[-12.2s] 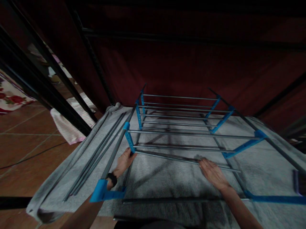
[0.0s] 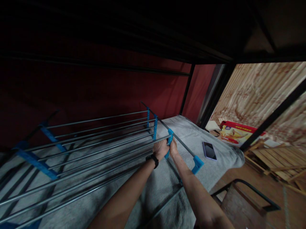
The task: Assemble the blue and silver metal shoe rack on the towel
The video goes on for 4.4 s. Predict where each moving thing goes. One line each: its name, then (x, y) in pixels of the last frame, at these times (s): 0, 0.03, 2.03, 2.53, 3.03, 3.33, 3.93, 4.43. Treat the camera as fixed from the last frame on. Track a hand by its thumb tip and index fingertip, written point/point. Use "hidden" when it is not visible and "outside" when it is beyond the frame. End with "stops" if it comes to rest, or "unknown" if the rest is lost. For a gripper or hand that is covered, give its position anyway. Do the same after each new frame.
silver metal rod: (112, 176) (112, 177) (108, 185) (109, 182) (112, 179) (115, 177) stops
left hand: (169, 144)/(169, 143) (169, 144)/(169, 142) (156, 165)/(159, 164) (155, 162)/(161, 158) (165, 157)/(166, 152) (170, 154)/(166, 152) stops

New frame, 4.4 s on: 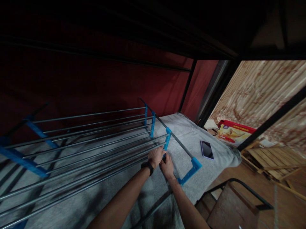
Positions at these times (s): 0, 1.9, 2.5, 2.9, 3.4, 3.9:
blue and silver shoe rack frame: (108, 145) hidden (120, 148) stops
silver metal rod: (105, 176) (103, 185) stops
silver metal rod: (148, 215) (148, 215) (143, 216) (141, 212) stops
left hand: (165, 151)/(164, 151) (130, 191)/(135, 183) outside outside outside outside

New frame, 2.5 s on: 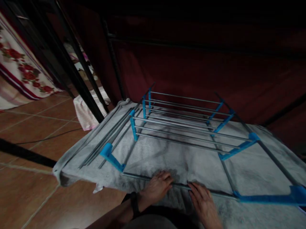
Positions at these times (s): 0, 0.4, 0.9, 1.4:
left hand: (171, 188)/(174, 184) (151, 186)/(160, 179) (147, 184)/(156, 178) (148, 183)/(156, 179)
right hand: (193, 196)/(188, 186) (179, 193)/(169, 181) (178, 190)/(169, 181) (174, 190)/(168, 183)

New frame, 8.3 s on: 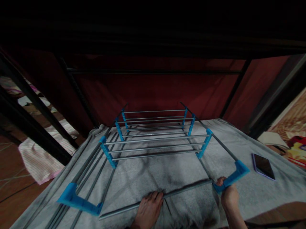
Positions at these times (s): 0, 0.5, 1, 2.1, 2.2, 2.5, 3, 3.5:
silver metal rod: (163, 197) (164, 197) (172, 186) (166, 172) (165, 171) (166, 172) (166, 166) (156, 162)
left hand: (160, 202)/(164, 196) (161, 204)/(165, 197) (165, 191)/(170, 185) (117, 171)/(112, 165) (116, 171)/(113, 165) (115, 170)/(114, 166) (115, 170)/(114, 166) (118, 165)/(114, 167)

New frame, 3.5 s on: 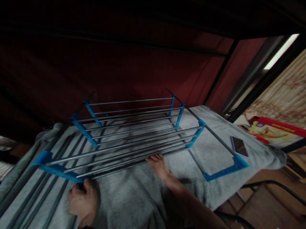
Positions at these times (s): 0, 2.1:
right hand: (150, 162)/(145, 162) (191, 156)/(189, 149)

